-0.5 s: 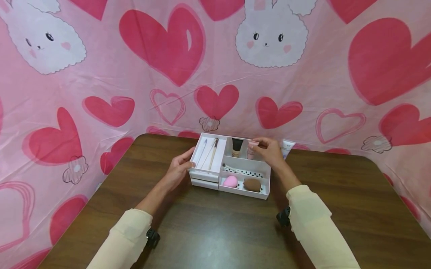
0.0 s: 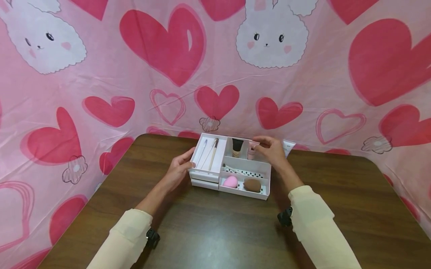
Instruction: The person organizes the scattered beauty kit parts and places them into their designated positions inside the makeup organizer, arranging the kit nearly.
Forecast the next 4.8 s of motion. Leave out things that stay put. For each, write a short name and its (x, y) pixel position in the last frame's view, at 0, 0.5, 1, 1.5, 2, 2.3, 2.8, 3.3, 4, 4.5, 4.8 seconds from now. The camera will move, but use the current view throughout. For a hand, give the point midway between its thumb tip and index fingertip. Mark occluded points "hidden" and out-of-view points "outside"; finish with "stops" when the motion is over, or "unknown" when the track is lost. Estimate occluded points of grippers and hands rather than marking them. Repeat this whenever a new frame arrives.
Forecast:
white cosmetic tube: (287, 149) (287, 149) (287, 149) (287, 149) (284, 154) (284, 154) (286, 150) (288, 136) (271, 146) (268, 152) (268, 152)
right hand: (254, 142) (262, 144) (278, 145) (301, 141) (286, 144) (288, 145) (290, 140) (297, 124) (274, 135) (271, 141) (272, 141)

